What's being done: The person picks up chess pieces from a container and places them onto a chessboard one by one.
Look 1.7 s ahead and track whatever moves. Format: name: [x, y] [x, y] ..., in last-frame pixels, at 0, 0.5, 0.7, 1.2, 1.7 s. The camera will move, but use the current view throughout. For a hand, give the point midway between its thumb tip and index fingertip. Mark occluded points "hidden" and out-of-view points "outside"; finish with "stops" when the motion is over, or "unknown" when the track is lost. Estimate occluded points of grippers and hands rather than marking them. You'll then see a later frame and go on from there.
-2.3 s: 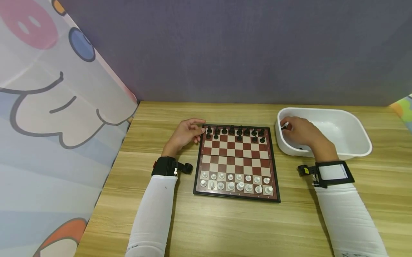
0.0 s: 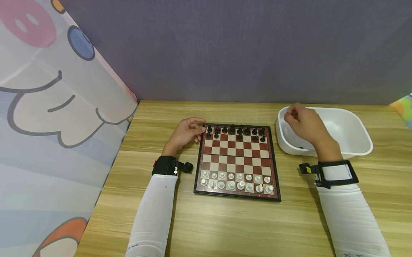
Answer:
black chess pawn: [289, 114] [281, 115] [277, 115] [260, 118] hidden
right hand: [291, 113] [289, 112] [283, 113] [265, 116] unknown

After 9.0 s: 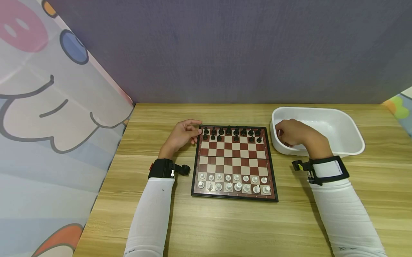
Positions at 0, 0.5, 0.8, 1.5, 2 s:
black chess pawn: [279, 132] [279, 130] [280, 129] [279, 121] hidden
right hand: [286, 138] [283, 136] [283, 135] [281, 122] unknown

